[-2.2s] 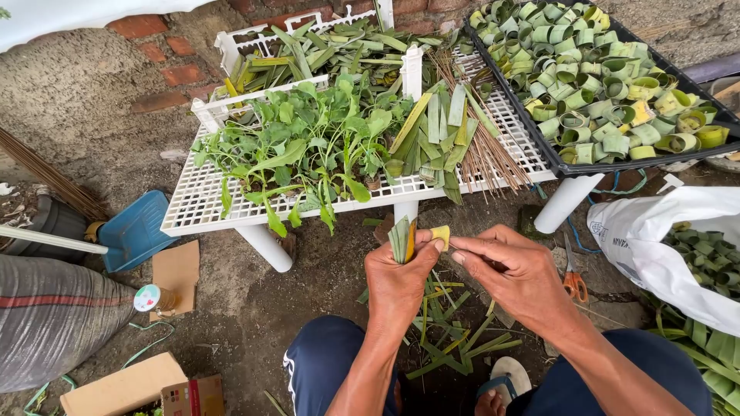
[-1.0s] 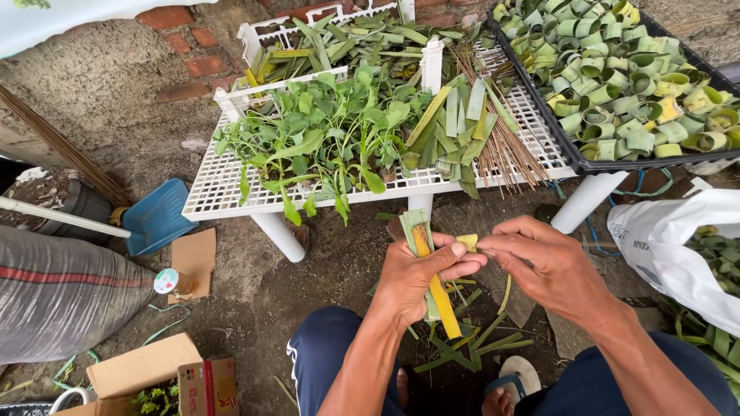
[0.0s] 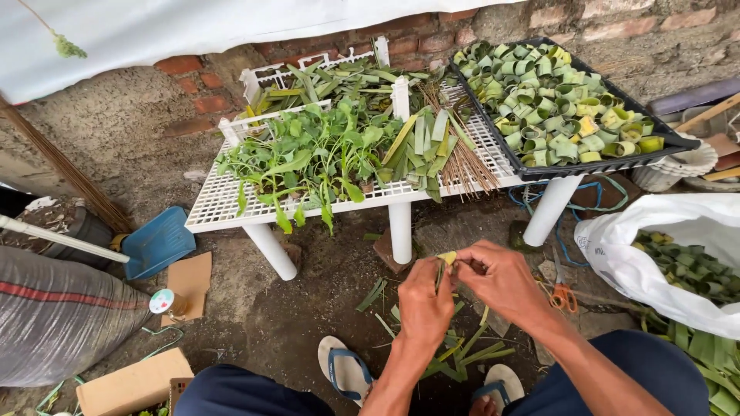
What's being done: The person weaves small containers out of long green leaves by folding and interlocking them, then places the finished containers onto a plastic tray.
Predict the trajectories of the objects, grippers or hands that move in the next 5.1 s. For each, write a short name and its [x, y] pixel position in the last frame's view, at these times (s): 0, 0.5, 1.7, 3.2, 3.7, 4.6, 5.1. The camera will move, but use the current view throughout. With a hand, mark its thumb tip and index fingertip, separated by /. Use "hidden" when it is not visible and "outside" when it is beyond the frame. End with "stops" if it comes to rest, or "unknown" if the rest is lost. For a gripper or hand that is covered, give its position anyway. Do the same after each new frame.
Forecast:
pale yellow-green leaf ring: [447, 258] [395, 262] [524, 171] hidden hidden hidden hidden
yellow leaf strip: [401, 296] [389, 300] [408, 321] [410, 319] [452, 281] [399, 297] [387, 299]
green leaf strip: [439, 275] [364, 269] [380, 288] [379, 305] [405, 303] [367, 298] [372, 301]
green leaf strip: hidden hidden hidden [368, 299] [365, 306] [359, 320] [363, 322]
left hand: [448, 268]/[446, 264] [397, 268]/[397, 259] [391, 270]/[401, 263] [398, 290]/[402, 293] [410, 286]/[418, 271] [374, 294]/[379, 290] [373, 296]/[392, 287]
right hand: [458, 267]/[449, 265] [416, 270]/[403, 266] [535, 179]/[529, 179] [403, 283]/[400, 287] [454, 255]/[448, 248] [402, 265]/[395, 259] [393, 269]/[389, 261]

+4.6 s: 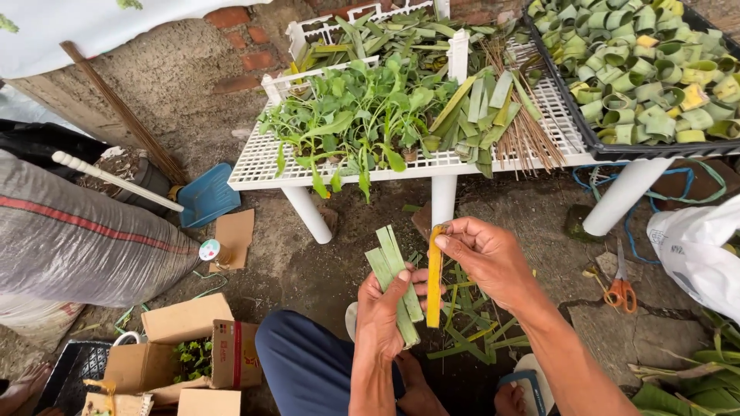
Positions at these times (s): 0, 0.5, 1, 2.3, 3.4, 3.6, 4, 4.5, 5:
yellow leaf strip: [435, 277] [421, 277] [435, 292] [426, 266] [423, 280] [423, 280] [426, 279] [422, 282] [418, 278]
green leaf strip: [401, 274] [406, 278] [426, 287] [384, 271] [387, 274] [386, 272] [389, 277] [381, 278] [380, 278]
green leaf strip: [391, 295] [395, 298] [414, 303] [377, 277] [380, 283] [379, 280] [381, 285] [373, 285] [371, 286]
left hand: [408, 271]/[414, 267] [407, 274]/[429, 266] [434, 284]/[448, 272] [405, 267]/[418, 274] [414, 274]/[421, 271] [423, 279]/[416, 276] [425, 283]/[421, 280] [419, 282]/[417, 283] [414, 278]/[418, 277]
right hand: [441, 244]/[434, 238] [431, 248]/[427, 239] [434, 258]/[435, 257] [440, 265]/[430, 251] [429, 277]/[424, 265] [430, 273]/[426, 274] [430, 278]/[430, 280] [431, 280]/[422, 274] [434, 269]/[434, 276]

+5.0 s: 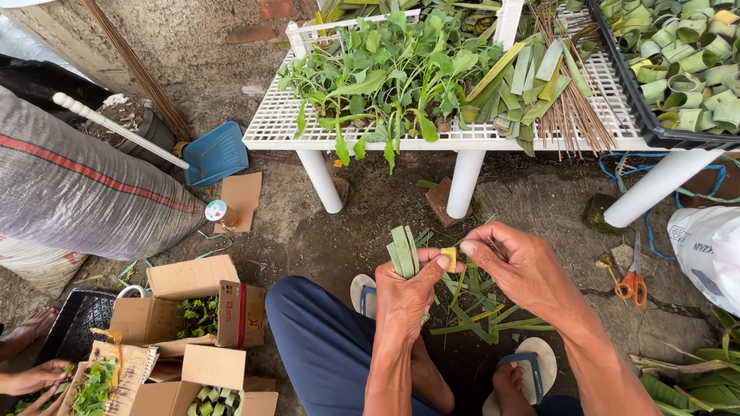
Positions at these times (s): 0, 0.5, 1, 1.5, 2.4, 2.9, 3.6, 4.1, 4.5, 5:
yellow leaf strip: [449, 257] [448, 256] [454, 264] [437, 249] [451, 246] [446, 252] [465, 266] [462, 258] [458, 250] [448, 259]
green leaf strip: [407, 253] [404, 259] [410, 259] [400, 254] [435, 270] [404, 255] [418, 269] [416, 267] [425, 259] [410, 274]
thin wooden stick: hidden hidden hidden [613, 332] [611, 347] [624, 308] [630, 228] [625, 254] [607, 269] [561, 232]
left hand: [444, 256]/[447, 256] [442, 255]/[446, 255] [452, 263]/[458, 259] [433, 252]/[438, 245] [446, 257]/[451, 260] [444, 254]/[445, 248] [469, 273]/[470, 273] [461, 271]/[466, 260] [457, 261]/[468, 258] [452, 268]/[449, 265]
right hand: [467, 248]/[465, 256] [477, 242]/[457, 235] [464, 258]/[450, 259] [459, 269]/[446, 248] [461, 264]/[455, 248] [469, 269]/[459, 252] [486, 271]/[473, 267] [484, 264]/[468, 257] [473, 265]/[471, 258] [467, 264]/[460, 262]

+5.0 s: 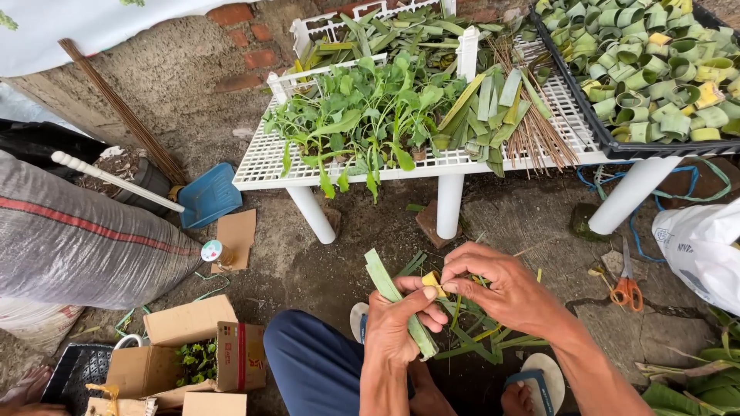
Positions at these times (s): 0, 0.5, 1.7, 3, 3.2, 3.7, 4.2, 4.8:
yellow leaf strip: [431, 282] [430, 265] hidden hidden hidden hidden hidden hidden
green leaf strip: [398, 300] [395, 281] [424, 266] [438, 296] [436, 299] [438, 280] [427, 292] [429, 291]
green leaf strip: hidden hidden [411, 282] [416, 313] [413, 315] [399, 300] [387, 295] [395, 294]
thin wooden stick: [532, 247] hidden hidden [555, 257] [550, 259] hidden hidden hidden
left hand: [437, 290]/[435, 288] [434, 275]/[436, 270] [431, 272]/[435, 265] [445, 292]/[457, 299] [438, 292]/[457, 302] [417, 285]/[441, 290] [414, 291]/[409, 267] [419, 294]/[421, 279]
right hand: [449, 286]/[442, 284] [446, 270]/[440, 269] [503, 203]/[496, 188] [454, 258]/[443, 252] [450, 257]/[446, 252] [448, 272]/[438, 264] [430, 290]/[425, 282] [431, 288]/[431, 268]

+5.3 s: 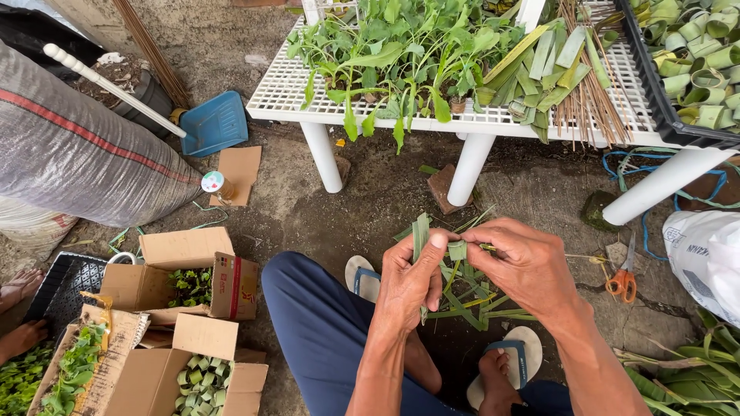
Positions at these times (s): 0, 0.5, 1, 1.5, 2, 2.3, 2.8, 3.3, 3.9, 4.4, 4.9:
green leaf strip: [457, 250] [460, 249] [464, 256] [465, 251] [467, 253] [469, 260] [466, 264] [464, 255] [457, 234] [454, 236] [467, 231]
green leaf strip: [420, 245] [425, 246] [424, 247] [422, 249] [423, 247] [423, 249] [420, 254] [414, 248] [413, 238] [415, 244] [450, 260]
thin wooden stick: [580, 257] hidden hidden hidden hidden hidden hidden hidden [633, 346] [619, 343] [618, 356]
left hand: [440, 238]/[456, 237] [464, 257]/[458, 250] [465, 256]/[465, 260] [465, 251]/[460, 256] [467, 252]/[467, 256] [469, 259]/[471, 262] [468, 270]/[469, 260] [471, 258]/[469, 248] [457, 238]/[463, 239] [452, 243]/[456, 235] [463, 249]/[468, 246]
right hand: [467, 246]/[460, 236] [467, 247]/[464, 244] [479, 258]/[468, 249] [479, 248]/[472, 240] [484, 249]/[477, 247] [485, 263]/[476, 255] [476, 265]/[465, 253] [478, 254]/[464, 243] [485, 255]/[470, 233] [472, 260]/[460, 234] [478, 255]/[472, 235]

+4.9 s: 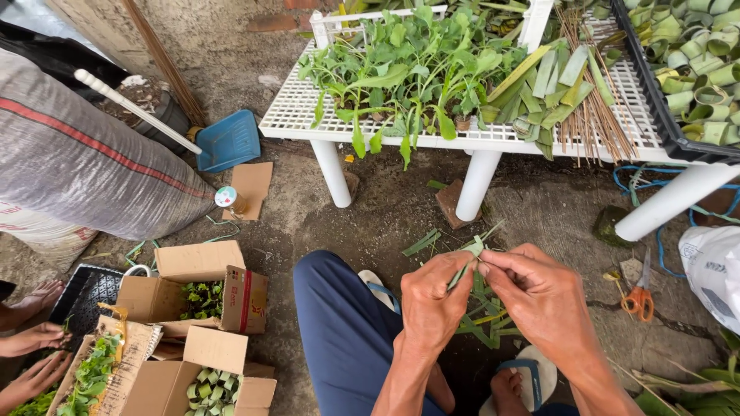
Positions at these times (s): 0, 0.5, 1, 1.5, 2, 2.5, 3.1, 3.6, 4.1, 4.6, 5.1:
green leaf strip: [474, 247] [476, 245] [491, 256] [494, 255] [508, 255] [544, 219] [535, 215] [580, 165] [571, 140] [558, 133] hidden
green leaf strip: [457, 276] [455, 261] [444, 252] [447, 249] [472, 241] [560, 243] [499, 227] [552, 161] [550, 142] [538, 133] [485, 115]
thin wooden stick: [630, 377] [650, 354] [670, 329] hidden hidden hidden [584, 231] [596, 257] [600, 203] [596, 201] hidden
left hand: [470, 266]/[475, 262] [472, 252]/[478, 265] [489, 259]/[499, 251] [486, 262]/[492, 257] [501, 258]/[514, 260] [528, 245]/[550, 235] [527, 224]/[534, 235] [573, 174]/[576, 167] [564, 152]/[570, 144] [556, 143]/[560, 127] [514, 115]/[526, 103]
right hand: [485, 271]/[479, 251] [486, 267]/[482, 256] [516, 276]/[501, 256] [519, 268]/[503, 255] [524, 266]/[515, 254] [558, 238]/[557, 219] [564, 217]/[558, 217] [591, 178]/[582, 179] [579, 140]/[571, 150] [564, 126]/[558, 136] [643, 35]/[646, 66]

